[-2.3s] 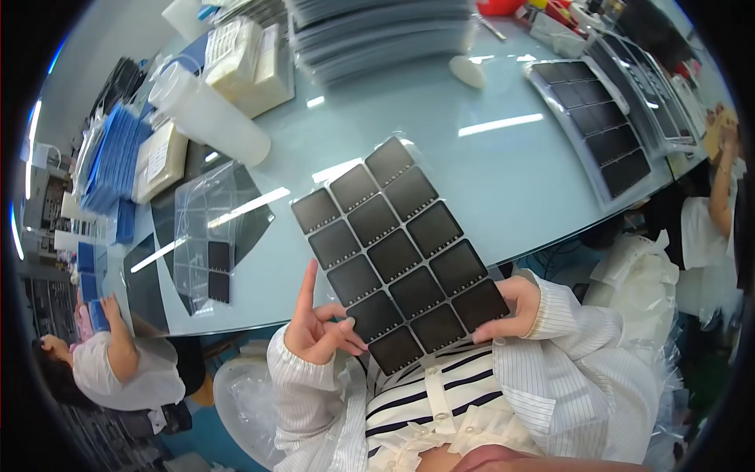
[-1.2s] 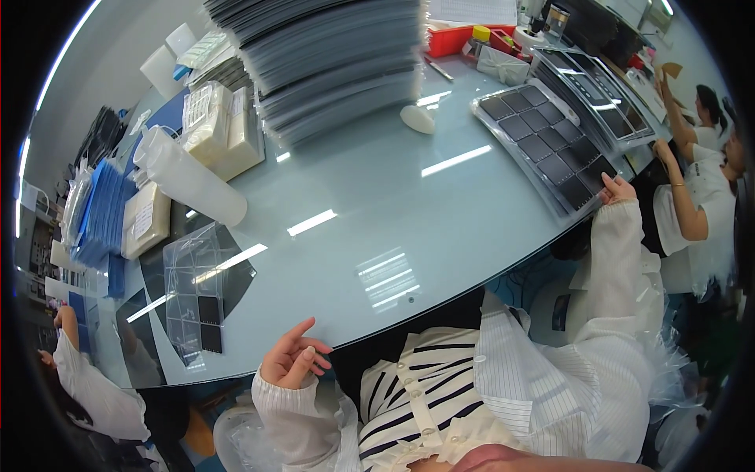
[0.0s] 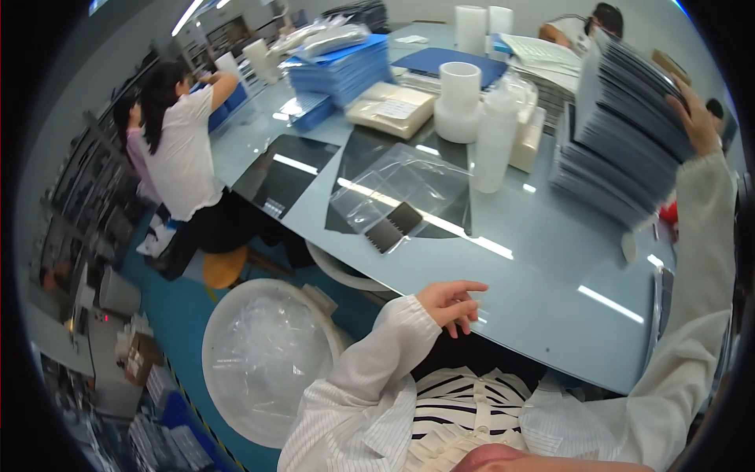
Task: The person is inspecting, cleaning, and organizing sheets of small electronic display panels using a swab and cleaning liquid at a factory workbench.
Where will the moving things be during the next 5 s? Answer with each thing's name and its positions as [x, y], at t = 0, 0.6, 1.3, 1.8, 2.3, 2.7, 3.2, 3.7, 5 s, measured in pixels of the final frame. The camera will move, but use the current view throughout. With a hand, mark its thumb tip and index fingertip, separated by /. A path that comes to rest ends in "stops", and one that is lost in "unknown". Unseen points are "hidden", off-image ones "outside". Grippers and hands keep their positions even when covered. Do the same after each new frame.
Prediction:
clear sheet of dark display panels: [646, 65] [658, 66] [643, 60] [579, 257] [529, 308] [521, 316] [538, 320] [539, 318] [485, 293]
left hand: [474, 302]/[484, 285] [477, 304]/[489, 288] [470, 299]/[480, 286] [449, 248]/[500, 262] [480, 293]/[493, 263] [460, 305]/[466, 274] [482, 328]/[479, 318] [485, 325]/[479, 315] [420, 280]/[417, 256]
right hand: [677, 94]/[681, 72] [700, 94]/[698, 81] [679, 82]/[685, 76] [664, 251]/[655, 239] [601, 311]/[608, 301] [596, 304]/[586, 317] [606, 314]/[599, 326] [607, 311]/[601, 326] [587, 288]/[574, 303]

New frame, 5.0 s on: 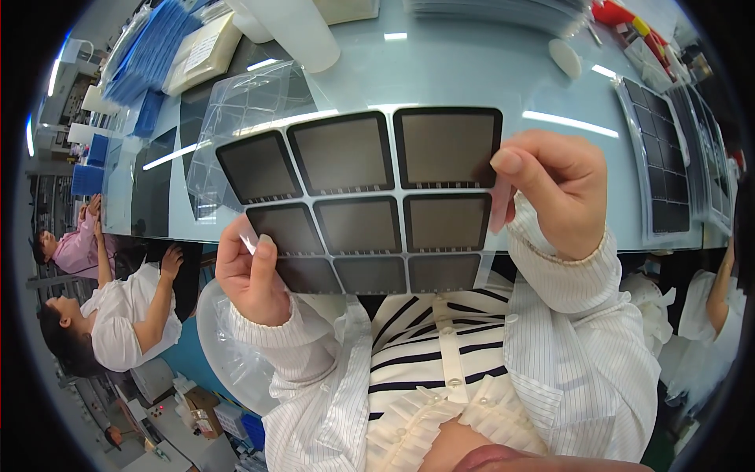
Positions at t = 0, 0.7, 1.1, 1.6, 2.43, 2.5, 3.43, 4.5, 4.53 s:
clear sheet of dark display panels: [360, 206] [377, 165] [396, 173] [410, 165] [435, 215] [435, 218] [396, 189] [381, 195] [381, 195]
small dark display panel: hidden hidden hidden hidden [464, 146] [462, 145] [244, 160] hidden hidden
left hand: [267, 240]/[250, 212] [287, 189]/[272, 162] [319, 187]/[302, 157] [460, 166]/[445, 111] [456, 163]/[446, 128] [446, 152]/[446, 130] [260, 141]/[256, 124] [437, 179]/[422, 132] [442, 180]/[422, 133]
right hand: [507, 151]/[495, 181] [504, 111]/[474, 130] [476, 123]/[464, 124] [471, 145]/[458, 133] [463, 185]/[451, 167] [459, 184]/[442, 158] [453, 159]/[432, 126] [444, 206]/[429, 195] [448, 205]/[434, 194]

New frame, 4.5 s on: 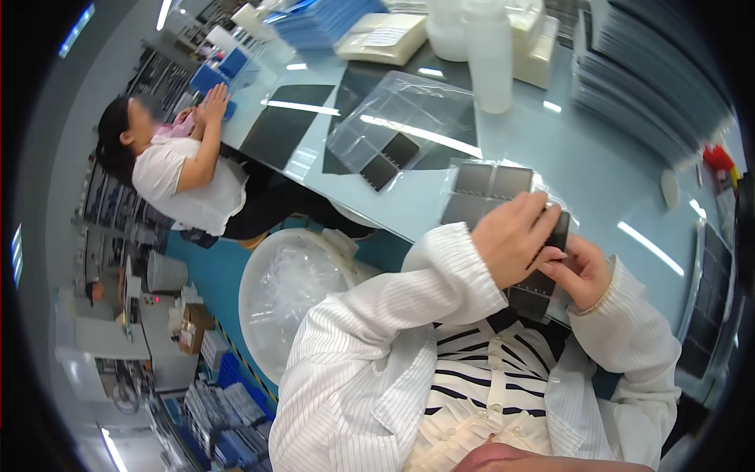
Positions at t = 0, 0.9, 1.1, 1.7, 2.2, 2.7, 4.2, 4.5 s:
clear sheet of dark display panels: [501, 236] [515, 245] [523, 242] [528, 227] [537, 222] [553, 215] [563, 235] [568, 229]
small dark display panel: hidden [421, 148] [396, 188] [422, 204] [420, 210] [428, 193] [446, 191] [451, 195]
left hand: [550, 247]/[553, 205] [410, 124]/[428, 100] [402, 168]/[413, 162] [449, 202]/[449, 170] [461, 220]/[447, 152] [471, 204]/[464, 140] [444, 159]/[473, 167] [471, 183]/[482, 177]
right hand: [545, 267]/[538, 254] [572, 252]/[571, 200] [582, 253]/[586, 193] [588, 261]/[597, 200] [605, 246]/[620, 189] [619, 239]/[617, 200] [626, 220]/[621, 189] [630, 218]/[624, 188]

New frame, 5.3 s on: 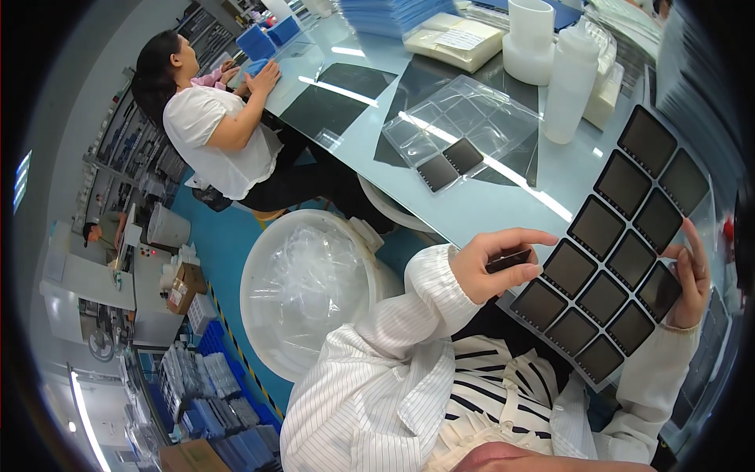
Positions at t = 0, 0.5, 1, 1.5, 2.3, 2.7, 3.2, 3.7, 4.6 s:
clear sheet of dark display panels: [619, 254] [623, 256] [619, 258] [617, 260] [601, 248] [610, 243] [617, 256] [624, 268] [636, 278]
small dark display panel: [508, 261] [507, 272] [496, 270] [485, 278] [457, 264] [454, 254] [472, 262] [484, 268] [534, 240]
left hand: [532, 270]/[553, 239] [529, 277]/[552, 232] [519, 277]/[537, 223] [503, 284]/[526, 231] [479, 275]/[487, 202] [479, 265]/[484, 181] [495, 272]/[503, 191] [508, 277]/[527, 207] [563, 256]/[583, 177]
right hand: [681, 253]/[683, 220] [679, 263]/[682, 230] [673, 261]/[680, 223] [667, 264]/[676, 226] [659, 249]/[664, 210] [684, 230]/[685, 189] [689, 239]/[694, 196] [691, 253]/[697, 211] [717, 230]/[726, 195]

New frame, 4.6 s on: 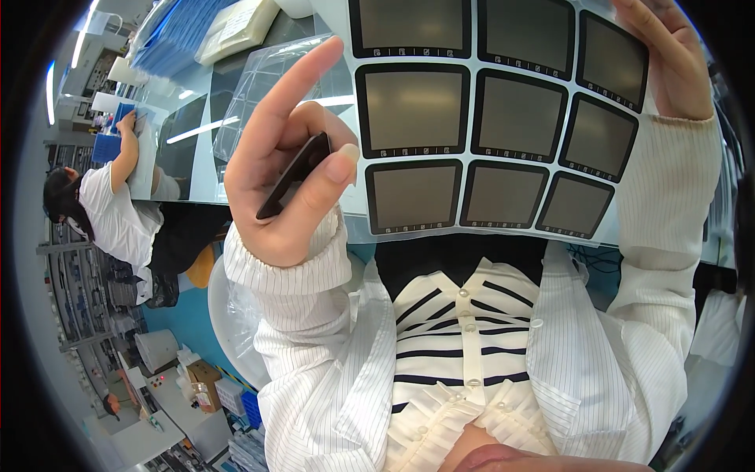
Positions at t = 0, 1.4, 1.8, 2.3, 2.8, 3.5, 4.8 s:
clear sheet of dark display panels: [513, 112] [440, 94] [427, 115] [454, 129] [459, 130] [448, 116] [449, 127]
small dark display panel: [294, 176] [231, 201] [247, 232] [341, 190] [397, 203] hidden [264, 231]
left hand: [355, 162]/[320, 54] [265, 185]/[233, 96] [282, 218]/[250, 132] [359, 175]/[357, 123] [433, 197]/[407, 142] [504, 207]/[505, 187] [244, 235]/[252, 216]
right hand: outside outside [545, 17]/outside [502, 65]/[491, 70] [509, 170]/[504, 164] [519, 149]/[530, 162] [516, 153]/[504, 156]

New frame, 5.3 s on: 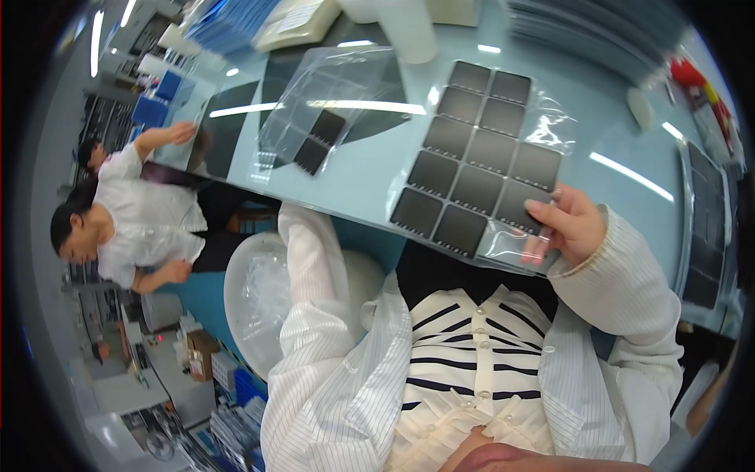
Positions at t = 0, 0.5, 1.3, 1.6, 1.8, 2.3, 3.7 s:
clear sheet of dark display panels: [486, 159] [488, 162] [487, 170] [481, 182] [483, 187] [489, 179] [470, 175]
mostly empty clear plastic sheet: [324, 106] [324, 106] [324, 106] [324, 106] [324, 106] [324, 106] [304, 126]
small dark display panel: [328, 126] [328, 126] [328, 126] [328, 126] [328, 126] [328, 126] [354, 152]
small dark display panel: [311, 156] [311, 156] [311, 156] [311, 156] [311, 156] [311, 156] [351, 215]
left hand: [278, 191]/[293, 177] [247, 208]/[258, 193] [397, 224]/[391, 187] [387, 233]/[388, 192] [385, 239]/[389, 197] [397, 232]/[396, 192] [248, 160]/[270, 153]
right hand: [534, 203]/[521, 197] [537, 210]/[527, 206] [538, 211]/[529, 201] [531, 234]/[523, 213] [538, 242]/[527, 225] [544, 228]/[534, 214] [470, 194]/[456, 136]

